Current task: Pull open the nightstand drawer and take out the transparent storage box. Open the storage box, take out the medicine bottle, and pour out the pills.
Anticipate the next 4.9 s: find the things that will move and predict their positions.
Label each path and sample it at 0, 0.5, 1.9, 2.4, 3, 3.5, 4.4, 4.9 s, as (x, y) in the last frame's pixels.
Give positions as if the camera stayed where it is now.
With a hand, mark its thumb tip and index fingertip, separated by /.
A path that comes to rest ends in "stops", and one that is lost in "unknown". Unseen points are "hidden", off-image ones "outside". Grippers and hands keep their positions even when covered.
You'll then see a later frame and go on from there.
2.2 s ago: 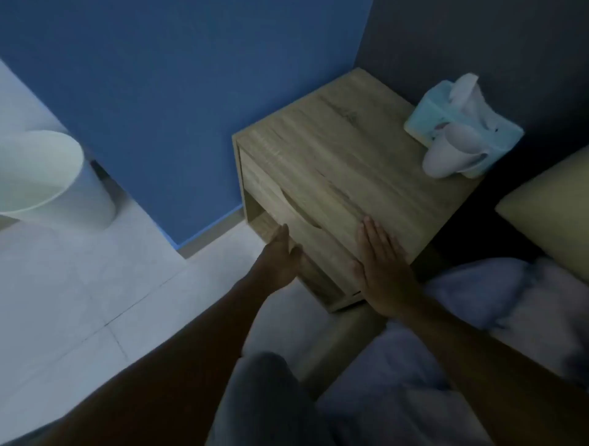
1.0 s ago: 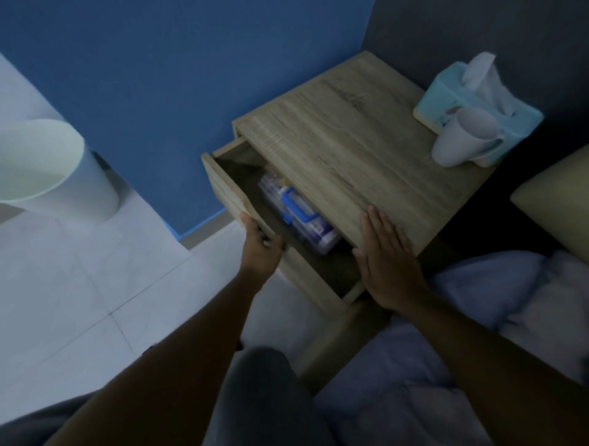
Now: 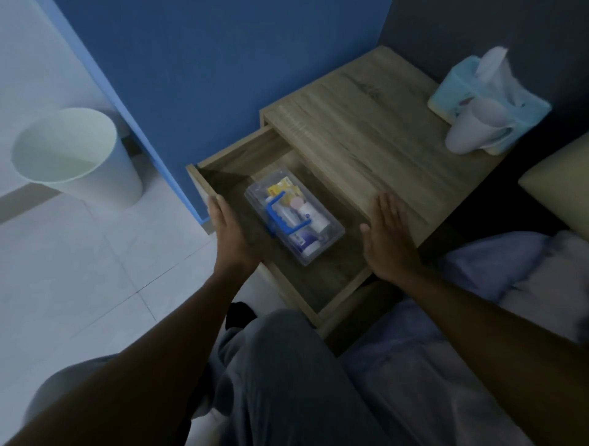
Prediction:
transparent storage box with blue handle: (294, 215) (295, 215) (321, 101) (322, 95) (315, 93) (311, 91) (314, 98) (318, 96)
round pink jar cap: (296, 202) (296, 202) (296, 202) (296, 202) (296, 202) (296, 202) (296, 202) (319, 88)
left hand: (267, 228)/(220, 190) (273, 192)/(265, 178) (285, 53)/(274, 62) (278, 93)/(281, 94) (290, 104)/(292, 111) (296, 107)/(281, 80) (300, 109)/(296, 79) (299, 111)/(296, 81)
right hand: (365, 224)/(378, 195) (323, 227)/(346, 217) (360, 107)/(379, 104) (354, 100)/(390, 89) (320, 131)/(358, 90) (334, 94)/(356, 79) (350, 68)/(341, 51) (315, 81)/(314, 73)

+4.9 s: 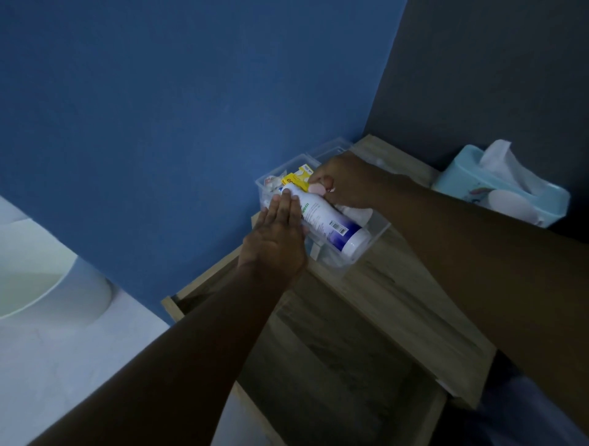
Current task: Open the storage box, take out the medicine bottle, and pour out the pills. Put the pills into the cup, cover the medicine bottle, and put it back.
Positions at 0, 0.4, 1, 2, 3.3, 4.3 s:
small clear pill jar: (318, 192) (326, 184) (414, 237) (554, 336) (422, 279) (417, 294)
round pink jar cap: (317, 189) (326, 180) (446, 236) outside (466, 315) (460, 318)
left hand: (302, 226)/(294, 192) (301, 226)/(293, 191) (399, 238)/(418, 237) (516, 322)/(553, 312) (434, 280)/(429, 265) (413, 330)/(393, 279)
right hand: (315, 188)/(311, 177) (328, 190)/(326, 174) (440, 255)/(430, 233) outside/(545, 245) (462, 318)/(469, 311) (471, 323)/(470, 301)

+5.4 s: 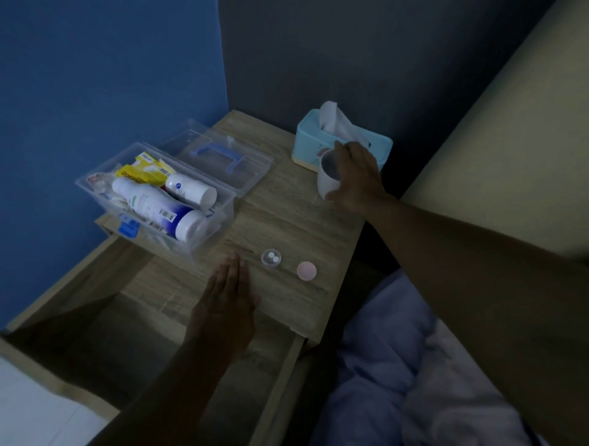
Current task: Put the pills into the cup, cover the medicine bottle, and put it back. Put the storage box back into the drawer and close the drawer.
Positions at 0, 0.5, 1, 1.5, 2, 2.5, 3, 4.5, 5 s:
transparent storage box with blue handle: (158, 200) (158, 200) (158, 200) (158, 200) (158, 200) (162, 199) (140, 196) (150, 194) (147, 194)
white mug: (333, 175) (310, 203) (304, 221) stops
left hand: (264, 293)/(245, 260) (259, 296)/(242, 256) (260, 295)/(243, 257) (242, 303)/(240, 262) (125, 278)/(93, 220) (128, 243)/(117, 200) (125, 248)/(116, 200) (138, 231)/(121, 217) (123, 213)/(110, 209)
right hand: (328, 198)/(339, 143) (305, 230)/(313, 166) (296, 248)/(309, 182) (291, 251)/(301, 182) (219, 210)/(237, 171) (251, 159)/(248, 166) (168, 183)/(179, 157) (171, 234)/(162, 206) (170, 234)/(160, 203)

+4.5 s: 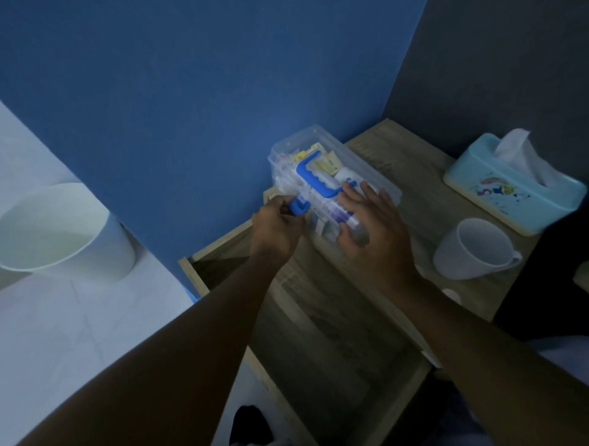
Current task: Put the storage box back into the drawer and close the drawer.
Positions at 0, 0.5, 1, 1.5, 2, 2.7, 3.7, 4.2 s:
transparent storage box with blue handle: (331, 182) (333, 182) (333, 181) (333, 185) (335, 203) (300, 319) (303, 318) (304, 333)
left hand: (307, 211)/(294, 195) (306, 193)/(292, 186) (307, 224)/(295, 186) (282, 147)/(264, 148) (291, 162)/(278, 171) (262, 282)/(244, 284) (272, 293)/(244, 268) (254, 345)/(211, 296)
right hand: (345, 223)/(344, 195) (344, 222)/(343, 193) (343, 225)/(342, 194) (376, 187)/(386, 181) (383, 210)/(390, 215) (349, 346)/(370, 315) (343, 332)/(359, 309) (392, 349)/(392, 308)

